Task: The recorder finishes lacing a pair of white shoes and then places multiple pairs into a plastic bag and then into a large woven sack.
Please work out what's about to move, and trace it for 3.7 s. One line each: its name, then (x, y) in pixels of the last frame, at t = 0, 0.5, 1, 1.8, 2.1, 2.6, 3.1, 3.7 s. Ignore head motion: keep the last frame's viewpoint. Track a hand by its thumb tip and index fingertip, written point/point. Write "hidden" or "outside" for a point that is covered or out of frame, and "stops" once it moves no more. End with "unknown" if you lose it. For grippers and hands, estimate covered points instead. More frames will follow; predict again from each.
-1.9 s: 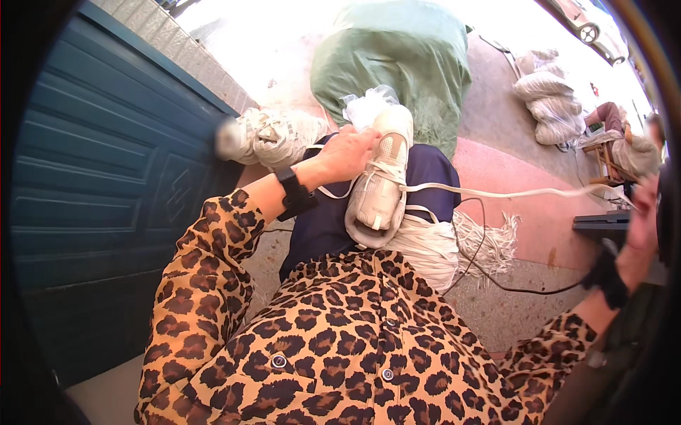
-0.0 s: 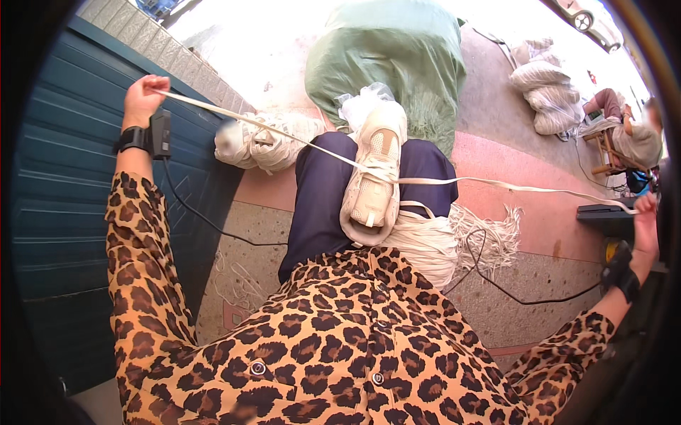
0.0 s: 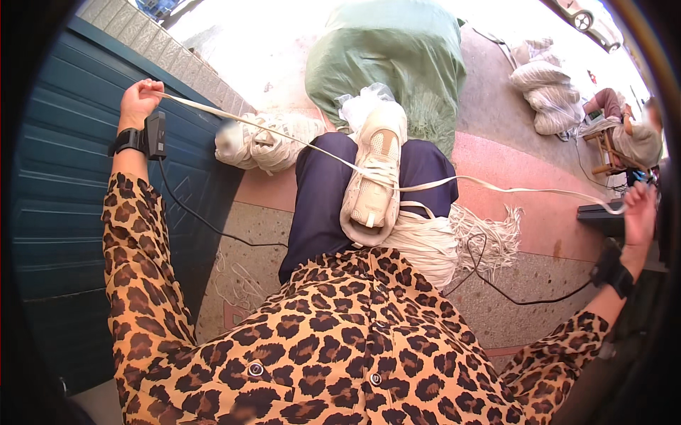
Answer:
left hand: (149, 78)/(142, 84) (346, 168)/(345, 179) (344, 182)/(343, 182) (343, 175)/(339, 177) (347, 172)/(342, 175) (351, 185)/(345, 177) (348, 189)/(349, 183) (368, 159)/(372, 155)
right hand: (646, 185)/(642, 181) (403, 190)/(403, 192) (394, 188)/(401, 185) (393, 187)/(399, 188) (393, 187)/(398, 188) (387, 197)/(400, 195) (398, 194)/(396, 187) (392, 197)/(389, 190)

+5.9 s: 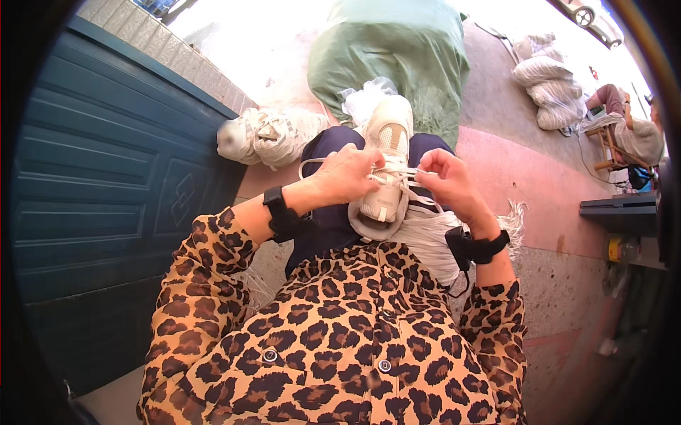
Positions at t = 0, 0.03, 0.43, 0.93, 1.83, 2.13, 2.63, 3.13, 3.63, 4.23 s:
white shoelace: (394, 171) (394, 172) (384, 164) (379, 164) (383, 169) stops
left hand: (376, 179)/(376, 166) (378, 182)/(377, 169) (377, 197)/(368, 196) (379, 210)/(375, 206) (319, 167)/(318, 163) (228, 133)/(224, 131) (127, 141)/(128, 137) (351, 162)/(355, 148) (325, 145)/(321, 148) (352, 154)/(350, 162)
right hand: (413, 178)/(416, 173) (415, 177)/(418, 172) (411, 171)/(407, 173) (397, 181)/(393, 172) (413, 178)/(416, 180) (424, 158)/(422, 149) (412, 183)/(405, 173) (392, 207)/(385, 201) (524, 196)/(522, 193) (552, 247)/(548, 248)

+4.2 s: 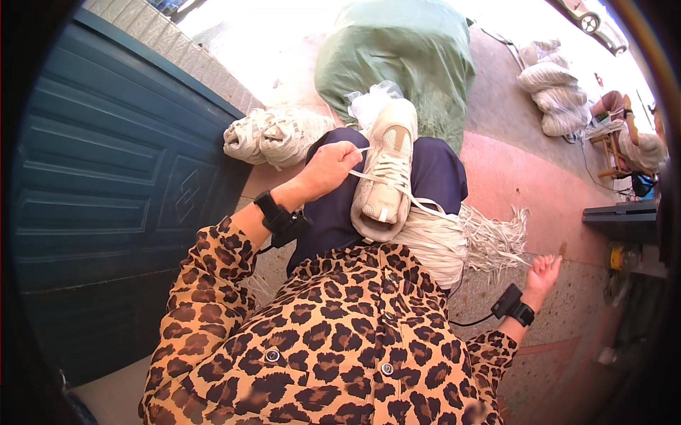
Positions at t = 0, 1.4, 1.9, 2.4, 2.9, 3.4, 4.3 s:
white shoelace: (388, 173) (386, 170) (389, 169) (391, 169) (389, 169) (390, 168) (409, 194)
left hand: (359, 156)/(357, 163) (356, 180)/(362, 174) (288, 118)/(285, 127) (168, 75)/(169, 75) (355, 181)/(353, 180) (363, 177)/(361, 176) (417, 177)/(434, 159)
right hand: (556, 256)/(553, 257) (403, 180)/(402, 172) (425, 170)/(426, 185) (423, 192)/(422, 196) (413, 185)/(417, 188) (415, 185)/(419, 189) (412, 198)/(412, 192)

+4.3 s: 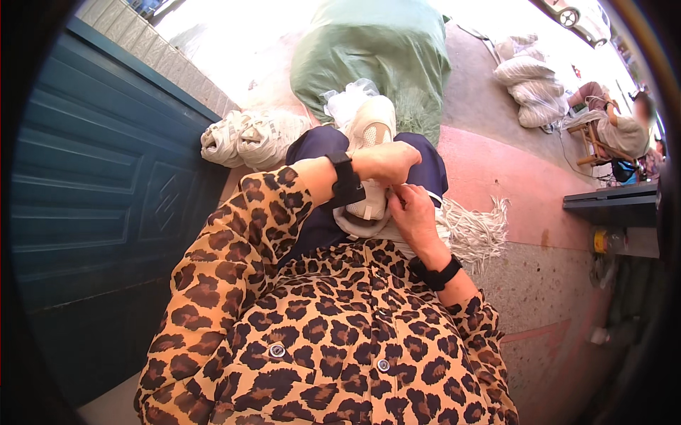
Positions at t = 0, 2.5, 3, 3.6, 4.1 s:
white shoelace: (392, 191) (369, 165) stops
left hand: (399, 175)/(415, 156) (359, 86)/(372, 98) (293, 119)/(298, 125) (340, 183)/(339, 186) (350, 183)/(345, 176)
right hand: (394, 195)/(395, 189) (639, 111)/(633, 103) (418, 192)/(415, 192) (395, 194)/(397, 191) (394, 191)/(401, 193)

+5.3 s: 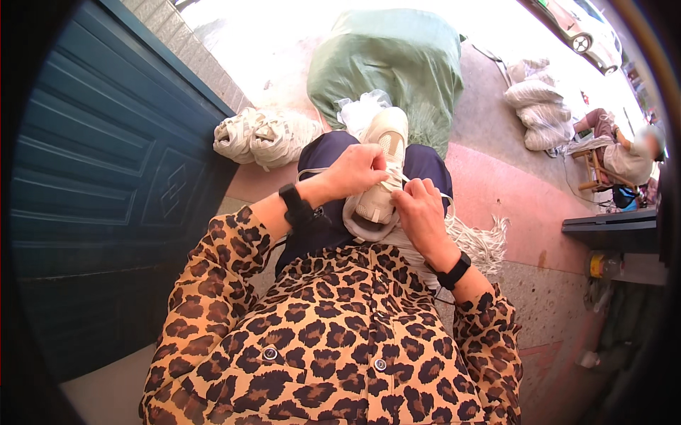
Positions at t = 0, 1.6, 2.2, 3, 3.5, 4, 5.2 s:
white shoelace: (392, 177) (386, 172) (383, 178) (377, 180) (379, 178) (379, 179) (373, 173)
left hand: (387, 173)/(378, 169) (378, 172)/(382, 158) (299, 69)/(302, 86) (344, 191)/(348, 190) (350, 188)/(345, 189) (356, 199)/(349, 191) (352, 237)/(360, 227)
right hand: (400, 205)/(398, 199) (602, 136)/(598, 171) (535, 149)/(529, 157) (408, 206)/(406, 204) (403, 204)/(403, 201) (397, 208)/(402, 207) (425, 197)/(430, 185)

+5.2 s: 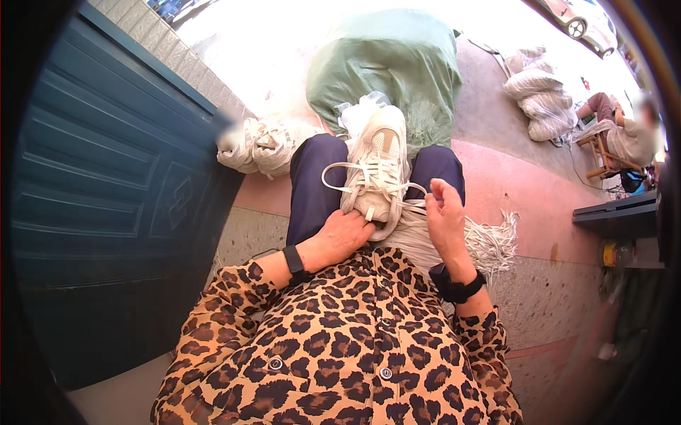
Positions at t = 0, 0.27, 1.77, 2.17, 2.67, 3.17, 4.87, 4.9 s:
stack of white shoe uppers: (377, 173) (374, 168) (376, 175) (356, 139) (321, 110) (327, 136) (327, 140) (322, 142)
white shoelace: (376, 176) (370, 159) (365, 181) (338, 130) (302, 97) (319, 131) (328, 147) (323, 147)
left hand: (359, 241)/(366, 231) (351, 231)/(357, 216) (387, 237)/(382, 215) (356, 181)/(354, 164) (307, 117)/(307, 119) (319, 149)/(316, 149) (329, 192)/(330, 189) (328, 191)/(330, 188)
right hand: (429, 197)/(434, 184) (409, 194)/(399, 198) (410, 161)/(406, 172) (415, 145)/(408, 152) (383, 116)/(373, 125) (371, 153)/(359, 155) (346, 124)/(354, 136) (343, 125)/(353, 137)

